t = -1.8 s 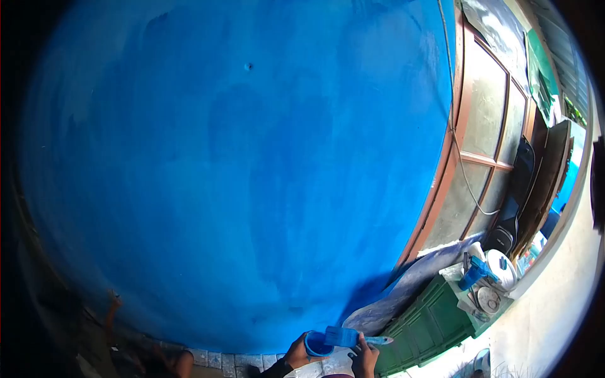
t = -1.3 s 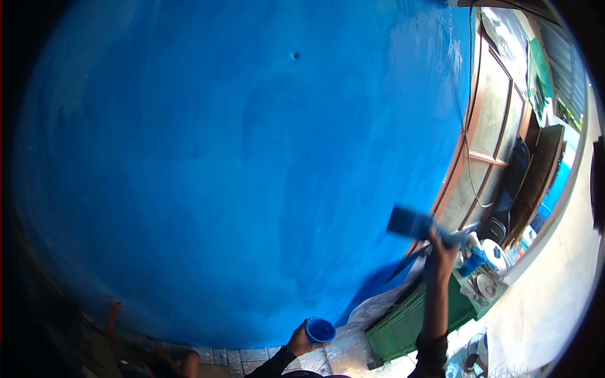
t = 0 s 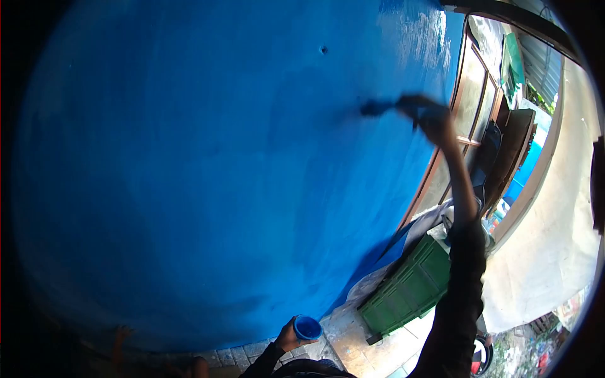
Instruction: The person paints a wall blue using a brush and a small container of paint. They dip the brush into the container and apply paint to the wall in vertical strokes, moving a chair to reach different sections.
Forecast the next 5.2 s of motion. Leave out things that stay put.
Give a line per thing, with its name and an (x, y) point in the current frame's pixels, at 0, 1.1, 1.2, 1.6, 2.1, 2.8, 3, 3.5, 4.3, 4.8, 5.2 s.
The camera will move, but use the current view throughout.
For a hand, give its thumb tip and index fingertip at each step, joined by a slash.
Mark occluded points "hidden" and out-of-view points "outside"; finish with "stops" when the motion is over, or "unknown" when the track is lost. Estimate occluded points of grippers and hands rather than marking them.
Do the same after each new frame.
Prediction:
paintbrush with red-tipped handle: (397, 108) (422, 36) (406, 40) (352, 235) (291, 337) (105, 326) (88, 352) hidden hidden hidden hidden
small blue paint cup: (306, 328) (322, 327) (321, 328) (315, 330) outside hidden hidden hidden hidden hidden hidden
left hand: (317, 344)/(305, 319) (340, 335)/(318, 319) (338, 336)/(315, 320) (335, 339)/(313, 320) outside unknown
right hand: (404, 111)/(400, 101) (420, 53)/(423, 32) (411, 55)/(412, 34) (356, 240)/(352, 230) (286, 340)/(292, 332) (107, 326)/(105, 318) (86, 350)/(85, 346) unknown

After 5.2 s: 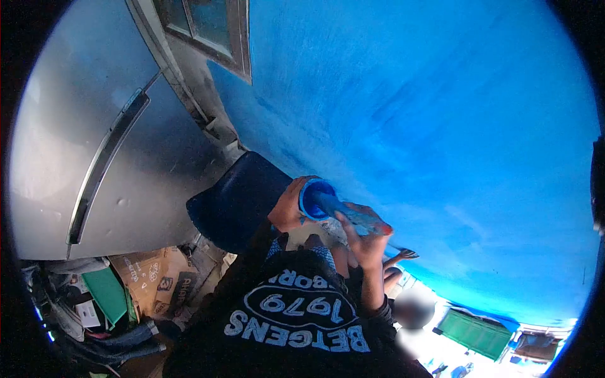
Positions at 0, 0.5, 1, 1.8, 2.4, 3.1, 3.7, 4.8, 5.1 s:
paintbrush with red-tipped handle: (348, 212) (327, 218) (328, 216) (339, 243) (366, 247) (368, 209) (375, 194) (374, 193) (375, 205)
small blue paint cup: (317, 198) (303, 214) (308, 218) (325, 251) (350, 250) (345, 206) (351, 188) (346, 194) (349, 203)
left hand: (324, 222)/(317, 180) (310, 234)/(301, 201) (316, 237)/(309, 207) (335, 263)/(323, 240) (359, 265)/(351, 240) (352, 228)/(347, 191) (353, 208)/(351, 165) (349, 214)/(346, 174) (352, 225)/(350, 188)
right hand: (346, 216)/(354, 208) (323, 223)/(327, 217) (325, 219)/(330, 216) (339, 247)/(340, 240) (365, 250)/(364, 245) (366, 212)/(369, 207) (368, 203)/(372, 188) (370, 198)/(369, 190) (371, 211)/(373, 204)

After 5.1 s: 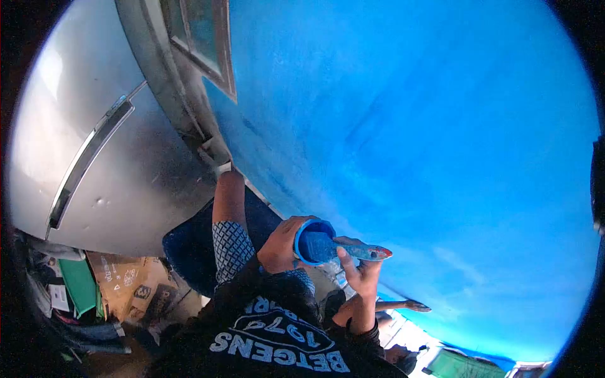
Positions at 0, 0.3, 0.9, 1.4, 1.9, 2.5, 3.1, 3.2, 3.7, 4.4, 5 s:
paintbrush with red-tipped handle: (342, 248) (336, 260) (310, 229) (300, 218) (307, 214) (304, 230) (327, 232) (342, 230) (406, 161) (365, 183) (326, 206)
small blue paint cup: (314, 242) (318, 246) (288, 227) (283, 214) (287, 212) (288, 219) (303, 218) (303, 213) (298, 212) (285, 224) (283, 223)
left hand: (315, 267)/(316, 225) (314, 262)/(323, 227) (284, 241)/(292, 215) (281, 230)/(291, 208) (287, 229)/(293, 205) (284, 234)/(293, 208) (295, 235)/(310, 208) (296, 232)/(311, 204) (298, 233)/(303, 206) (285, 238)/(288, 216) (282, 237)/(287, 216)
right hand: (337, 254)/(340, 246) (328, 257)/(332, 249) (314, 226)/(308, 232) (299, 217)/(301, 219) (303, 218)/(312, 213) (302, 228)/(309, 230) (319, 232)/(328, 232) (338, 231)/(348, 231) (396, 163)/(410, 156) (362, 189)/(365, 184) (327, 212)/(330, 204)

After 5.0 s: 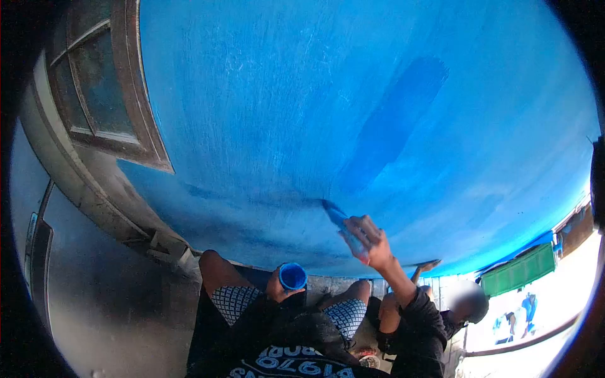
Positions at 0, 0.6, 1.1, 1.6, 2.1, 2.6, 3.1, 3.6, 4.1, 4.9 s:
paintbrush with red-tipped handle: (344, 228) (374, 205) (456, 151) (341, 243) (402, 168) (327, 261) (294, 263) (308, 250) (357, 221) (327, 216)
small blue paint cup: (292, 277) (295, 277) (294, 276) (294, 279) (292, 278) (282, 268) (282, 252) (276, 247) (279, 251) (287, 277)
left hand: (303, 291)/(291, 267) (305, 291)/(293, 267) (305, 291)/(294, 267) (304, 293)/(293, 268) (302, 291)/(290, 268) (295, 280)/(280, 258) (283, 263)/(281, 233) (284, 264)/(271, 229) (290, 267)/(274, 239) (296, 288)/(284, 267)
right hand: (348, 233)/(348, 222) (383, 222)/(376, 210) (447, 155)/(454, 145) (348, 256)/(342, 240) (394, 187)/(402, 175) (326, 270)/(330, 259) (286, 261)/(286, 252) (304, 251)/(307, 247) (354, 222)/(355, 217) (339, 229)/(330, 215)

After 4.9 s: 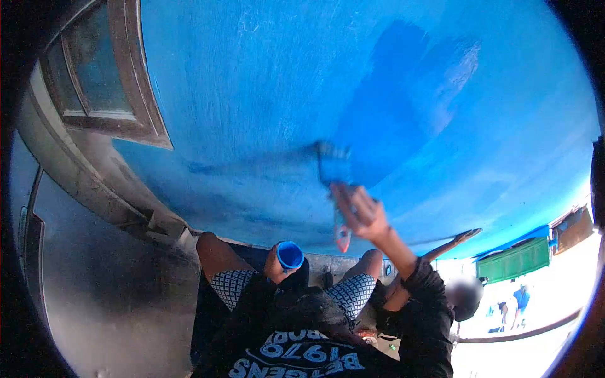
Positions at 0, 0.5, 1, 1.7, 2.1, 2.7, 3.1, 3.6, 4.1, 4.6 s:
paintbrush with red-tipped handle: (337, 191) (502, 66) (339, 206) (315, 178) (300, 228) (335, 248) (363, 251) (377, 214) (366, 218) (359, 215)
small blue paint cup: (289, 255) (290, 258) (290, 259) (288, 259) (280, 256) (295, 255) (318, 255) (310, 238) (305, 224) (300, 215)
left hand: (299, 267)/(287, 245) (299, 270)/(288, 247) (299, 270)/(287, 248) (297, 273)/(286, 250) (294, 268)/(278, 247) (307, 269)/(292, 247) (334, 272)/(315, 245) (321, 255)/(311, 231) (312, 251)/(306, 209) (307, 239)/(301, 199)
right hand: (349, 204)/(341, 189) (476, 57)/(488, 41) (345, 216)/(338, 199) (329, 191)/(315, 176) (301, 238)/(303, 226) (342, 246)/(341, 242) (374, 252)/(364, 252) (390, 212)/(376, 211) (382, 219)/(368, 214) (369, 215)/(366, 210)

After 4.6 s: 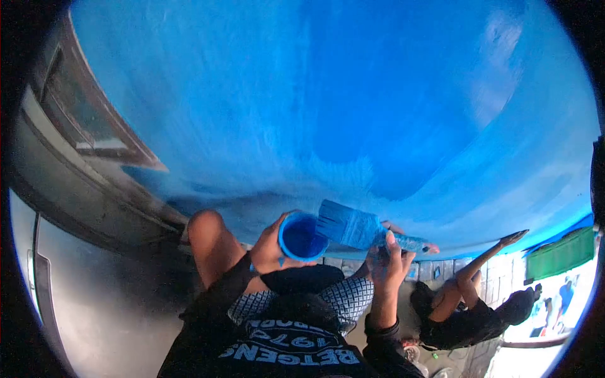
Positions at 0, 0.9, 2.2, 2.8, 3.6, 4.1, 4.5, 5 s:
paintbrush with red-tipped handle: (378, 235) (299, 231) (336, 249) (385, 178) (373, 223) (344, 245) (405, 204) (352, 253)
small blue paint cup: (302, 237) (289, 224) (287, 248) (279, 242) (257, 240) (249, 240) (254, 252) (255, 251)
left hand: (311, 267)/(303, 216) (288, 253)/(293, 202) (294, 267)/(276, 225) (298, 265)/(272, 222) (275, 260)/(259, 227) (262, 261)/(252, 223) (272, 277)/(256, 235) (271, 277)/(256, 233)
right hand: (391, 235)/(389, 227) (295, 236)/(294, 225) (342, 249)/(353, 244) (359, 181)/(375, 168) (373, 225)/(367, 218) (348, 257)/(345, 244) (400, 208)/(404, 202) (356, 264)/(356, 249)

